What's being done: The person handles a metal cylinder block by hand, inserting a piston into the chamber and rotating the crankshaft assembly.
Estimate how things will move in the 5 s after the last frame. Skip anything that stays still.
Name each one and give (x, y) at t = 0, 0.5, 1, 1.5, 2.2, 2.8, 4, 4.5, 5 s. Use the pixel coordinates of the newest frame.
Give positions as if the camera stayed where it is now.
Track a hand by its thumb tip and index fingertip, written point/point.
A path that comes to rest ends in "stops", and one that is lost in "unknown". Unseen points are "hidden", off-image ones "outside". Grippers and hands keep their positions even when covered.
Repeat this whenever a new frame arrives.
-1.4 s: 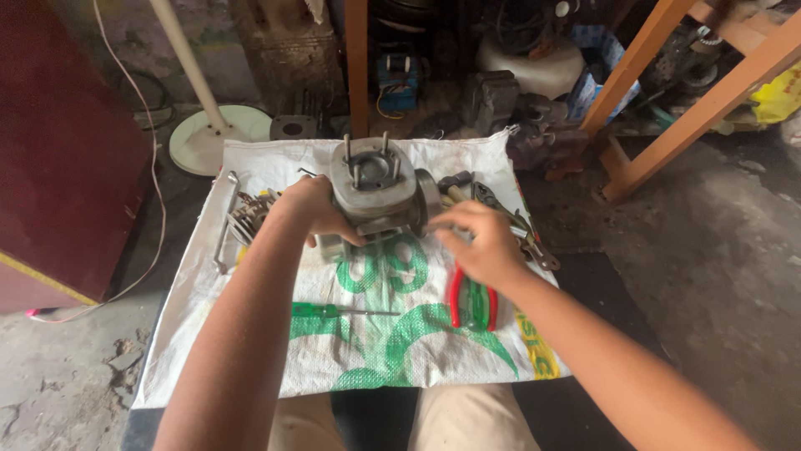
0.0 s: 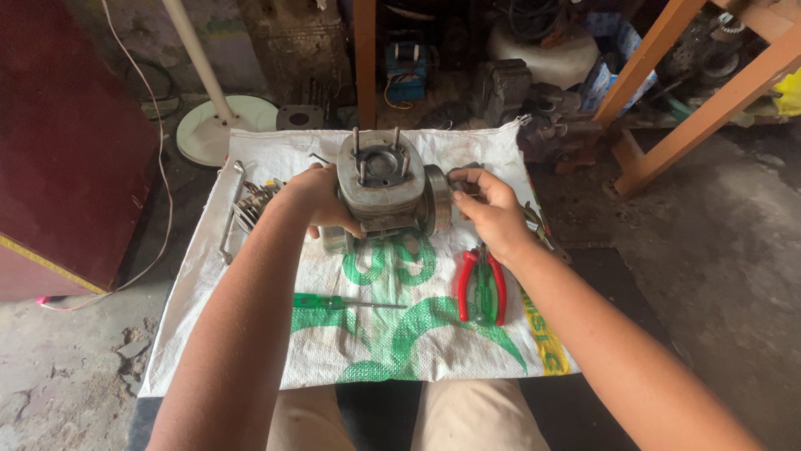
small dark metal part: (458, 187) (455, 191) (485, 207) (492, 212) (485, 219) (469, 214) (465, 211) (453, 236) (456, 221)
left hand: (360, 239)/(346, 182) (361, 240)/(343, 183) (361, 239)/(346, 182) (358, 241)/(344, 180) (359, 241)/(341, 182) (359, 240)/(339, 182) (359, 241)/(337, 184) (357, 241)/(335, 187) (356, 239)/(331, 188)
right hand: (455, 196)/(452, 181) (453, 208)/(449, 187) (488, 211)/(488, 198) (479, 212)/(482, 204) (464, 221)/(481, 210) (468, 220)/(471, 211) (468, 220)/(470, 206) (447, 243)/(449, 221) (450, 232)/(453, 216)

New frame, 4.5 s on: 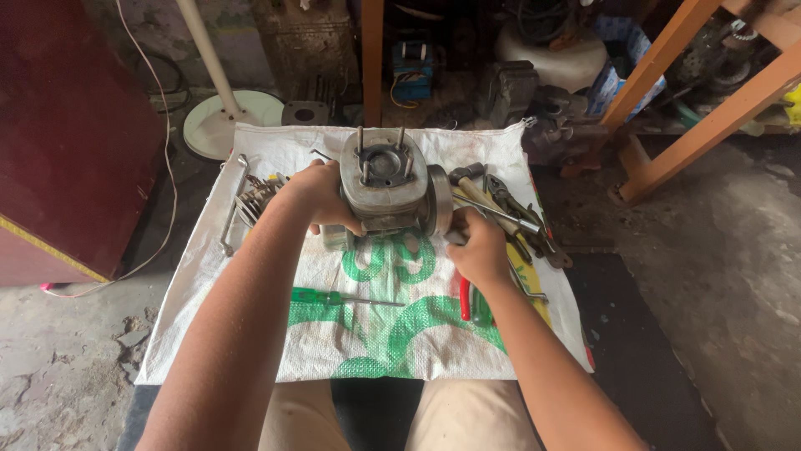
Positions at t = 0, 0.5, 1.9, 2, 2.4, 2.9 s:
right hand: (450, 242)/(453, 221) (453, 232)/(456, 215) (443, 237)/(449, 223) (438, 244)/(446, 227) (454, 222)/(451, 214) (447, 240)/(450, 217)

